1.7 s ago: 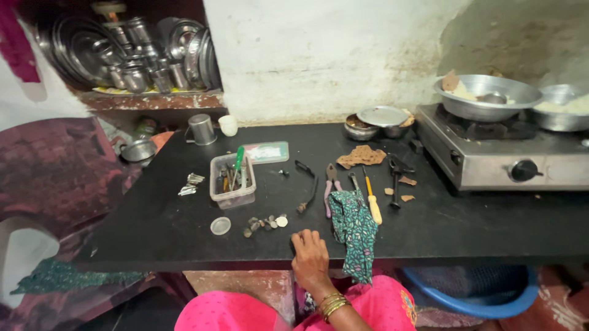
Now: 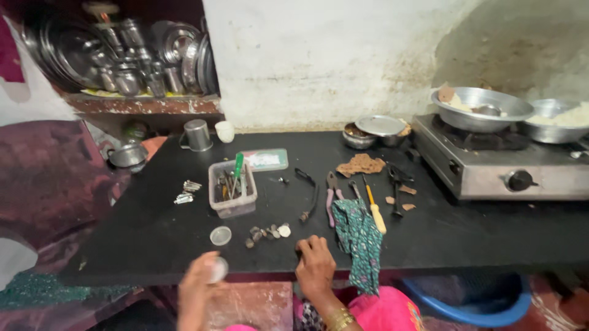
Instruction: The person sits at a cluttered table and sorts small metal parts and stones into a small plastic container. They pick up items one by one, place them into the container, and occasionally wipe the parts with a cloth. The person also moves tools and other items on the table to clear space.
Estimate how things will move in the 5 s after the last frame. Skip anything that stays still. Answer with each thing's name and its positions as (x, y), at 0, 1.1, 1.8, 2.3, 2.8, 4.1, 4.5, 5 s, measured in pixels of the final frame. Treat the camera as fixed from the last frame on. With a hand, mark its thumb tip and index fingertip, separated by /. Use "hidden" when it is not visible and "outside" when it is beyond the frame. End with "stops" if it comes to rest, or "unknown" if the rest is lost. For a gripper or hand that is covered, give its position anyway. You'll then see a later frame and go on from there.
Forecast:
small round clear plastic container: (216, 269) (275, 251) (292, 250) (294, 249) (293, 249) (302, 243) stops
large silver coin-like disc: (284, 231) (287, 237) (307, 236) (301, 239) (292, 253) hidden hidden hidden
small silver coin-like disc: (276, 234) (276, 234) (276, 234) (276, 234) (276, 234) (303, 235) hidden hidden
left hand: (223, 264)/(222, 250) (285, 263)/(270, 239) (302, 266)/(289, 238) (300, 264)/(288, 233) (299, 262)/(283, 230) (301, 242)/(298, 234) (283, 238)/(282, 233) (276, 242)/(275, 227)
right hand: (303, 252)/(298, 246) (290, 239)/(289, 234) (312, 235)/(306, 229) (305, 238)/(303, 235) (300, 240)/(297, 231) (315, 232)/(311, 227) stops

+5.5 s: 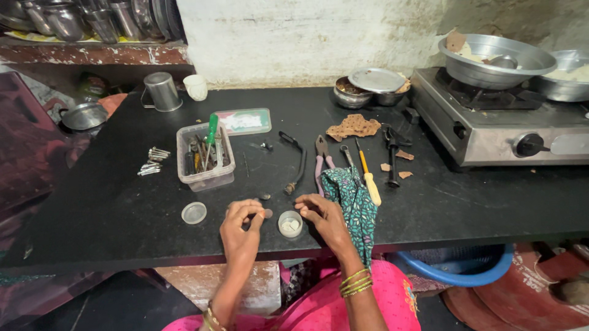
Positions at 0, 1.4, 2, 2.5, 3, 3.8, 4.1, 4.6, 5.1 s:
small silver coin-like disc: (267, 213) (273, 248) (269, 249) (269, 248) (269, 246) (265, 253) (268, 245) stops
left hand: (262, 215)/(262, 213) (265, 252)/(272, 253) (265, 260)/(270, 252) (263, 256)/(270, 254) (264, 255)/(269, 251) (257, 250)/(263, 248) (264, 255)/(265, 249) stops
right hand: (304, 212)/(299, 204) (278, 248)/(276, 242) (278, 247)/(275, 253) (277, 247)/(274, 252) (277, 244)/(275, 251) (273, 255)/(269, 260) (275, 248)/(271, 251) (275, 250)/(269, 253) (278, 244)/(274, 250)

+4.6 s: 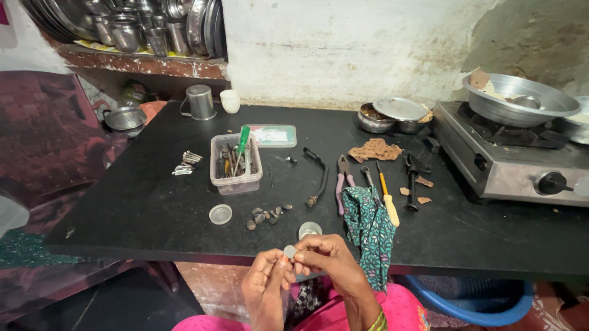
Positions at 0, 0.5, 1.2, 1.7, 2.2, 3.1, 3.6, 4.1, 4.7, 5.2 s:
small silver coin-like disc: (289, 251) (292, 251) (315, 228) hidden hidden hidden hidden hidden hidden hidden
small grey metal piece: (278, 210) (278, 210) (278, 210) (278, 210) (278, 210) (297, 220) (309, 226) hidden hidden hidden
left hand: (283, 261)/(286, 257) (286, 260)/(289, 257) (290, 262)/(293, 261) (286, 259)/(290, 259) (276, 212)/(277, 207) (282, 209)/(287, 207) (308, 221)/(309, 219) (294, 217)/(297, 219) (285, 209)/(293, 203) (293, 216)/(296, 210)
right hand: (299, 256)/(292, 259) (301, 251)/(297, 256) (320, 226)/(322, 228) (320, 225)/(321, 224) (325, 220)/(326, 221) stops

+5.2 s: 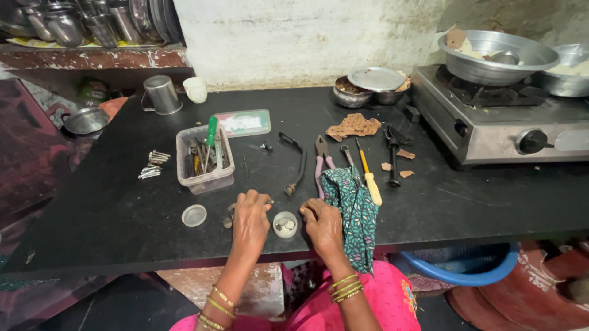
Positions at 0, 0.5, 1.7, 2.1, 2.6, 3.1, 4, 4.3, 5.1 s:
left hand: (268, 207)/(270, 201) (271, 214)/(271, 210) (246, 212)/(249, 206) (239, 207)/(239, 203) (256, 208)/(256, 201) (250, 208)/(253, 203) (259, 207)/(262, 204) (287, 220)/(289, 217) (252, 212)/(262, 204)

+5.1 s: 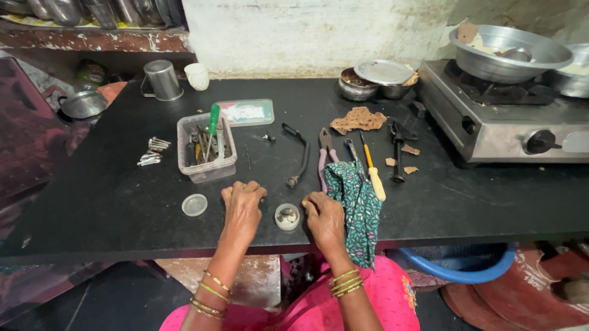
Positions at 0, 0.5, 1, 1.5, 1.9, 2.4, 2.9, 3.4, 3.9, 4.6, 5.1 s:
small dark round metal piece: hidden hidden hidden hidden hidden hidden (229, 218) (238, 222) (247, 225) (276, 218) (282, 216)
left hand: (255, 202)/(265, 194) (279, 209)/(285, 207) (254, 206)/(264, 203) (269, 220)/(275, 205) (282, 229)/(281, 210) (286, 233)/(275, 210) (258, 226)/(251, 210) (255, 219)/(253, 214) (253, 222)/(255, 215) (275, 219)/(277, 210) (278, 218)/(282, 212)
right hand: (306, 202)/(307, 202) (305, 202)/(307, 202) (306, 202)/(307, 201) (301, 206)/(300, 203) (289, 233)/(282, 206) (279, 231)/(281, 202) (293, 238)/(277, 203) (289, 237)/(278, 199) stops

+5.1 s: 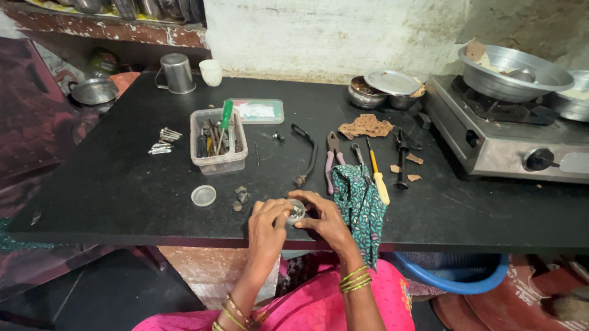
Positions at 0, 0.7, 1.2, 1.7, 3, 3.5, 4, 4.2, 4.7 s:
left hand: (285, 212)/(290, 206) (288, 215)/(289, 206) (292, 206)/(289, 206) (287, 202)/(285, 202) (226, 208)/(226, 201) (230, 211)/(227, 203) (265, 213)/(260, 203) (285, 215)/(288, 205) (301, 232)/(284, 194)
right hand: (296, 228)/(291, 196) (296, 227)/(291, 198) (297, 225)/(292, 197) (296, 227)/(292, 199) (295, 224)/(291, 200) (294, 224)/(290, 200) (296, 225)/(290, 199) (300, 223)/(293, 198) (299, 215)/(294, 202)

